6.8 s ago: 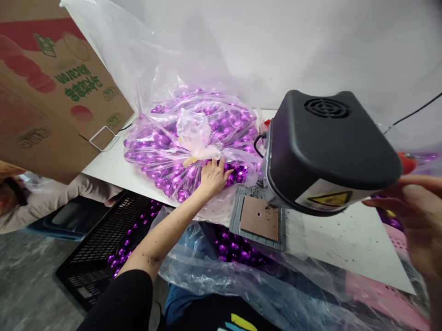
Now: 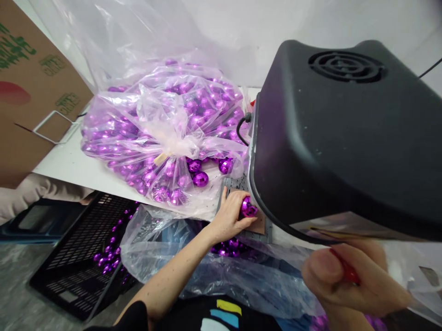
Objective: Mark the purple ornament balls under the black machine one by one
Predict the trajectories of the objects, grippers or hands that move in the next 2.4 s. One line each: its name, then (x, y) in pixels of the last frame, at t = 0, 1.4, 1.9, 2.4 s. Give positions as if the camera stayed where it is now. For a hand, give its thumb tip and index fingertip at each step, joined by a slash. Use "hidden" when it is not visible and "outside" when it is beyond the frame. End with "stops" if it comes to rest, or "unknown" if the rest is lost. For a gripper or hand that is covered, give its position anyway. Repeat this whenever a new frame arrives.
purple ornament ball: hidden hidden (221, 198) (238, 201)
left hand: (257, 219)/(257, 199) (205, 183)/(208, 172) (218, 197)/(225, 185) (242, 207)/(241, 190)

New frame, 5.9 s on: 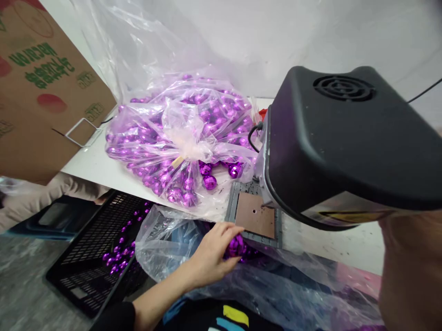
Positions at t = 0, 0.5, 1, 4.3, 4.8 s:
purple ornament ball: (210, 182) (212, 183) (238, 203) hidden hidden
left hand: (237, 253)/(246, 229) (213, 186)/(211, 176) (240, 203)/(241, 191) (207, 171)/(212, 163) (217, 171)/(216, 161)

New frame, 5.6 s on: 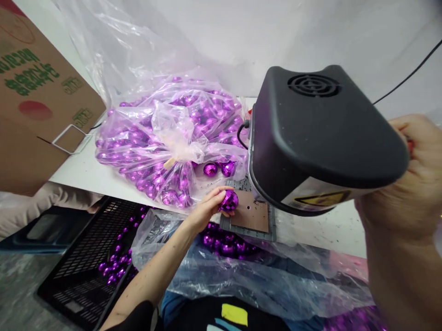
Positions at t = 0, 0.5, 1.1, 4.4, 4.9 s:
purple ornament ball: (229, 200) (242, 200) (247, 200) (226, 238) hidden
left hand: (227, 194)/(234, 192) (242, 205)/(241, 190) (251, 210)/(250, 194) (230, 246)/(236, 221) (213, 174)/(211, 164)
right hand: (362, 130)/(350, 144) (365, 130)/(350, 144) (380, 125)/(354, 144) unknown

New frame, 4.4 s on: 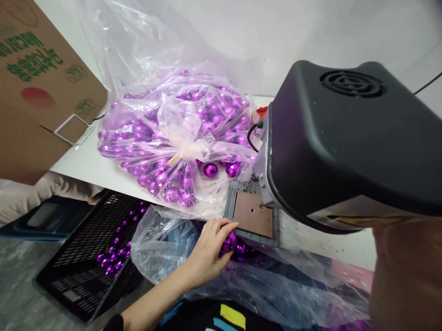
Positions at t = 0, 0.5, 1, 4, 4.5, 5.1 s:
purple ornament ball: (211, 170) (214, 170) (236, 196) (254, 209) (220, 250) hidden
purple ornament ball: (233, 169) (233, 169) (233, 169) (233, 169) (233, 169) (222, 168)
left hand: (231, 249)/(240, 224) (217, 174)/(216, 163) (239, 198)/(239, 187) (262, 219)/(257, 201) (237, 213)/(237, 194) (225, 173)/(222, 163)

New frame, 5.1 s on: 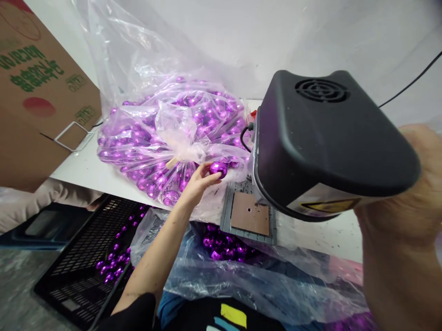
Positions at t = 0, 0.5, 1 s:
purple ornament ball: (218, 169) (232, 203) (240, 204)
left hand: (221, 173)/(218, 165) (236, 202)/(236, 195) (250, 213)/(243, 191)
right hand: (373, 137)/(360, 158) (378, 139)/(356, 154) (395, 135)/(355, 152)

